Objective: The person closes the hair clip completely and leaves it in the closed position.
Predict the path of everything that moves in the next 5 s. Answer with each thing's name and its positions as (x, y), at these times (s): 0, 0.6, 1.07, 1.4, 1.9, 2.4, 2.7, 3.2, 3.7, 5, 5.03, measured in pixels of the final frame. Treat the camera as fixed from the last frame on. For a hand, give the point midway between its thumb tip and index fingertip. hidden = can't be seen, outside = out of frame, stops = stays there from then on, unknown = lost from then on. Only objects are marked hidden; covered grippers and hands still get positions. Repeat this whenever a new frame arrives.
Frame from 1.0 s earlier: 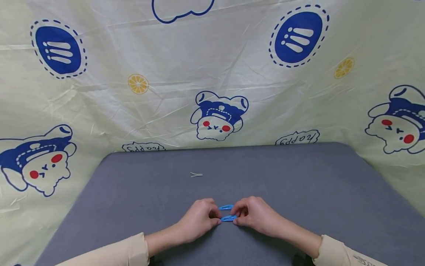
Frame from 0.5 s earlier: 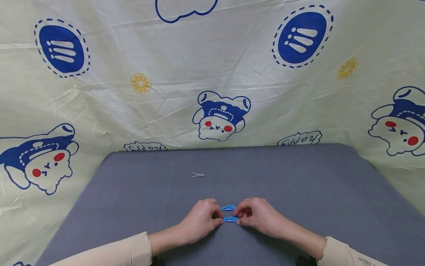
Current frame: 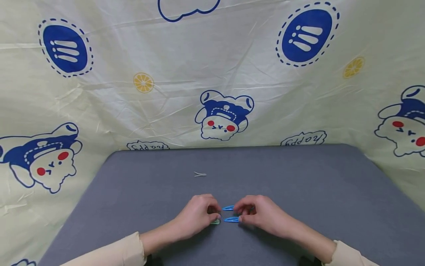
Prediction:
white snap hair clip: (200, 174) (200, 174) (200, 174) (200, 174) (200, 174) (200, 173) (200, 173) (203, 173) (211, 173) (230, 177) (230, 177)
left hand: (228, 213) (207, 187) (197, 177) (196, 173) (197, 173) (197, 173) (197, 173) (197, 173) (201, 173) (217, 178) (218, 178)
right hand: (243, 214) (233, 192) (224, 177) (217, 172) (212, 172) (209, 173) (210, 172) (212, 173) (220, 173) (239, 177) (240, 177)

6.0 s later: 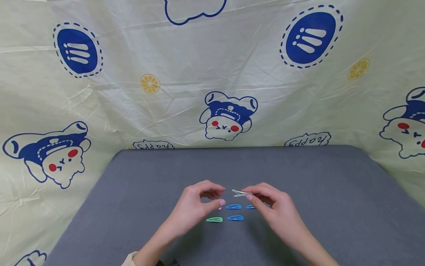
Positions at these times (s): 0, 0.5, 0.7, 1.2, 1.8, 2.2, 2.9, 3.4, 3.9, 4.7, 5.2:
white snap hair clip: (242, 194) (239, 199) (236, 202) (235, 205) (234, 206) (235, 201) (236, 202) (237, 202) (237, 205) (251, 209) (257, 212)
left hand: (233, 196) (241, 200) (241, 201) (238, 208) (238, 208) (239, 203) (240, 204) (240, 206) (240, 206) (251, 211) (257, 214)
right hand: (251, 192) (248, 198) (246, 201) (245, 202) (245, 206) (247, 202) (248, 202) (246, 201) (247, 205) (261, 210) (267, 212)

